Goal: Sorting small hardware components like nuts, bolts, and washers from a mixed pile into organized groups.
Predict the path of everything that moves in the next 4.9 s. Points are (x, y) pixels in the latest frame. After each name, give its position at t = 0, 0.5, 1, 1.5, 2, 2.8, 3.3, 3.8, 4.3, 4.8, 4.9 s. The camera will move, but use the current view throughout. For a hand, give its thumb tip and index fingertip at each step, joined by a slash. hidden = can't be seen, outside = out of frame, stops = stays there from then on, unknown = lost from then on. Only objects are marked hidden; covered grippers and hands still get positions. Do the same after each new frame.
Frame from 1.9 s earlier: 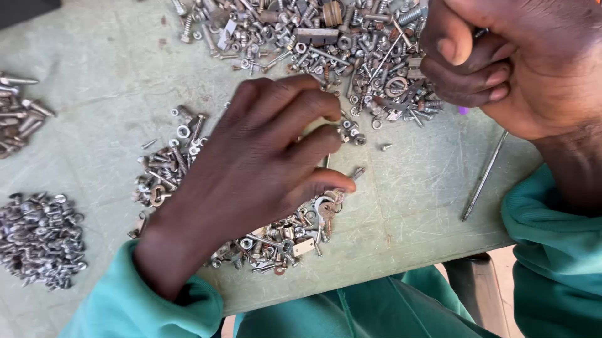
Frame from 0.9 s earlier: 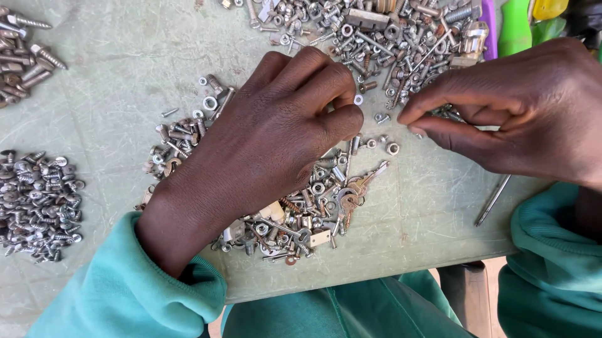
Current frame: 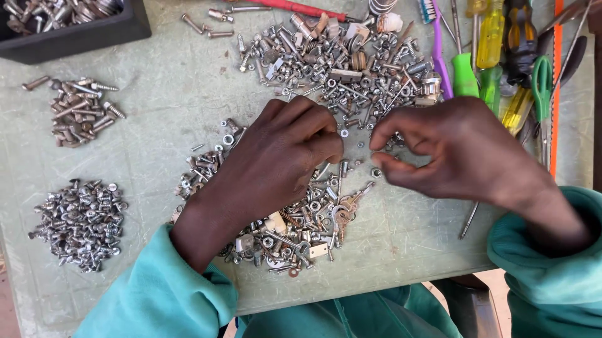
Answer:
left hand: (307, 161)/(334, 157) (310, 164)/(333, 160) (309, 164)/(334, 162) (306, 166)/(332, 163) (312, 159)/(338, 165) (338, 156)/(355, 159) (355, 186)/(352, 162) (320, 147)/(344, 140) (325, 140)/(339, 142) (366, 185)/(391, 149) (364, 193)/(389, 159)
right hand: (377, 166)/(375, 156) (386, 119)/(397, 131) (368, 134)/(363, 113) (439, 100)/(428, 107) (427, 72)/(449, 125) (395, 64)/(401, 108) (409, 63)/(406, 111) (372, 109)/(376, 109) (362, 118)/(357, 105) (416, 63)/(427, 75) (422, 82)/(427, 76)

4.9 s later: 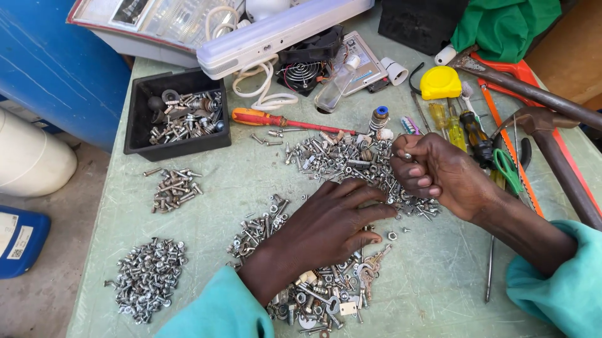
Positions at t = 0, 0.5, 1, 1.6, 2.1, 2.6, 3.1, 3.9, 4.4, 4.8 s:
handful of small screws: (408, 157) hidden hidden (405, 173) (417, 183) (413, 175) (410, 170) (415, 171) (421, 172) hidden
left hand: (380, 243)/(395, 214) (385, 255)/(394, 214) (368, 235)/(354, 210) (365, 220)/(354, 211) (361, 217)/(354, 214) (361, 219)/(356, 216) (381, 239)/(374, 206) (353, 191)/(357, 189) (357, 191)/(353, 192) (351, 175)/(352, 175)
right hand: (408, 159)/(410, 155) (386, 167)/(389, 180) (392, 205)/(392, 196) (411, 173)/(415, 168) (403, 173)/(401, 175) (408, 164)/(392, 170) (394, 176)/(395, 181) (409, 159)/(413, 161) (382, 180)/(385, 182) (375, 190)/(368, 184)

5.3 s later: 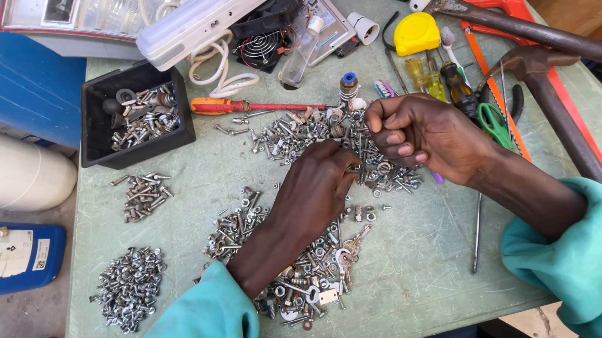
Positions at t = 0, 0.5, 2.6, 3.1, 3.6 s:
pile of mixed nuts, bolts and keys: (296, 261) (296, 261) (296, 261) (281, 257) (284, 249)
left hand: (353, 178)/(359, 168) (345, 173)/(348, 170) outside/(176, 274) (169, 312)/(182, 258) (159, 260)/(197, 209)

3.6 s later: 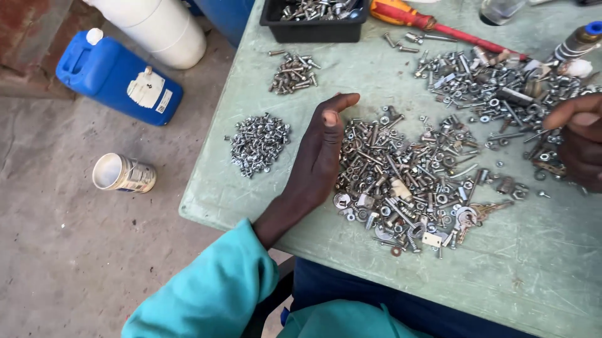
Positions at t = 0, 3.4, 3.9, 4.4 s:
handful of small screws: hidden hidden outside (601, 119)
pile of mixed nuts, bolts and keys: (406, 177) (413, 192) stops
left hand: (330, 118)/(356, 99) (221, 105)/(241, 94) (472, 132)/(511, 119) (435, 121)/(482, 96)
right hand: (575, 119)/(545, 125) (576, 95)/(555, 75) (593, 95)/(565, 87) (551, 132)/(502, 119)

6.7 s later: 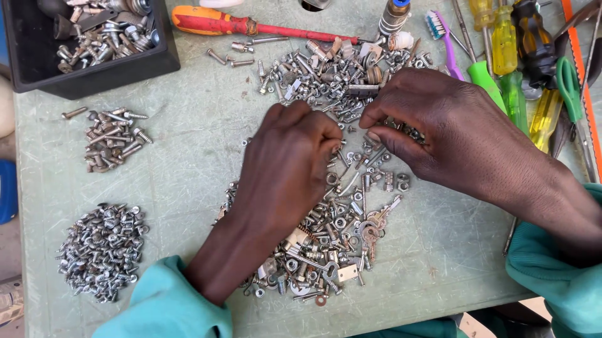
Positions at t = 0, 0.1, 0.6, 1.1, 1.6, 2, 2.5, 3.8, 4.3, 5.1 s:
handful of small screws: (404, 129) (407, 133) (410, 114) (411, 144) (420, 129) (417, 132) (416, 125) hidden hidden hidden
left hand: (317, 156)/(332, 146) (329, 141)/(333, 138) (336, 144)/(329, 135) (348, 143)/(342, 142) (304, 117)/(305, 122) (312, 125)/(309, 126) (324, 131)/(307, 137) (301, 159)/(334, 135) (248, 156)/(286, 125) (272, 139)/(278, 117)
right hand: (369, 132)/(366, 127) (367, 138)/(362, 128) (366, 126)/(362, 131) (377, 158)/(360, 143) (376, 123)/(360, 116) (382, 123)/(354, 117) (379, 119)/(352, 114) (416, 63)/(392, 106) (354, 152)/(337, 143) (361, 174)/(312, 172)

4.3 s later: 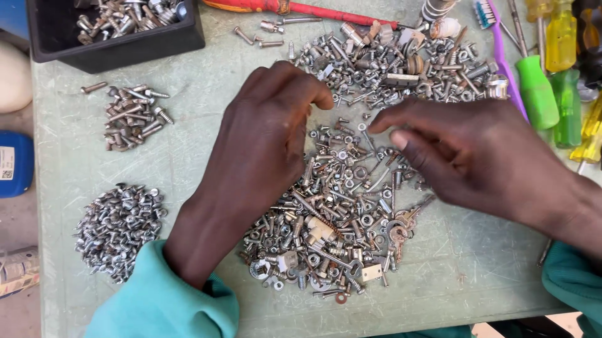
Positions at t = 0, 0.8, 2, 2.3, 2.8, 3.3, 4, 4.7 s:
left hand: (280, 139)/(326, 107) (306, 122)/(317, 98) (318, 144)/(327, 137) (298, 141)/(335, 124) (276, 153)/(331, 136) (315, 146)/(326, 135) (340, 127)/(330, 132) (317, 146)/(331, 141)
right hand: (397, 140)/(377, 130) (398, 165)/(347, 160) (417, 143)/(372, 138) (419, 143)/(373, 140) (418, 144)/(373, 140) stops

